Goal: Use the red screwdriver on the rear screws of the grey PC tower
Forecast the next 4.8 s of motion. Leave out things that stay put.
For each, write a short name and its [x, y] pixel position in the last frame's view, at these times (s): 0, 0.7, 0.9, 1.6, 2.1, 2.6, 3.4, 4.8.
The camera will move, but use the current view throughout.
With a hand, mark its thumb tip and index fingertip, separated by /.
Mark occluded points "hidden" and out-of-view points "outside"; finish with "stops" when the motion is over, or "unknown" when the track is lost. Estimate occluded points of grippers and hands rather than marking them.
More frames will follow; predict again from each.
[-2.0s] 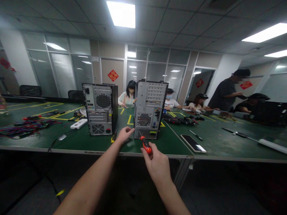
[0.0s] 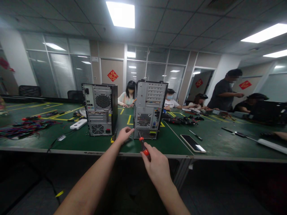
right hand: [144, 152]/[144, 144] [146, 153]/[142, 145] [143, 152]/[144, 143] [146, 151]/[144, 143] [145, 151]/[145, 142] [144, 150]/[146, 142] [145, 149]/[146, 143] [142, 151]/[145, 150]

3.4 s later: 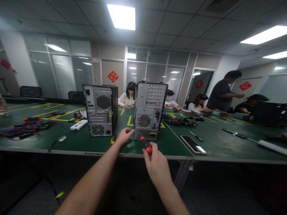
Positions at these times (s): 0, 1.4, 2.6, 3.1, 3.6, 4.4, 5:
right hand: [146, 150]/[147, 144] [142, 152]/[145, 151] [145, 152]/[142, 145] [144, 153]/[142, 146] [148, 149]/[144, 144] [145, 153]/[139, 147] [147, 153]/[140, 145]

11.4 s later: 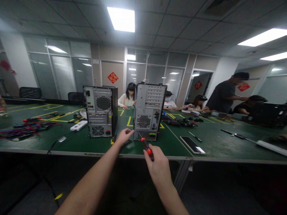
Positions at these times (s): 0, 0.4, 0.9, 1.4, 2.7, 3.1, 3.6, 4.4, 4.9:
right hand: [147, 150]/[146, 145] [146, 152]/[143, 147] [145, 151]/[144, 146] [148, 153]/[144, 145] [144, 152]/[142, 145] [146, 154]/[138, 148] [146, 152]/[141, 145] stops

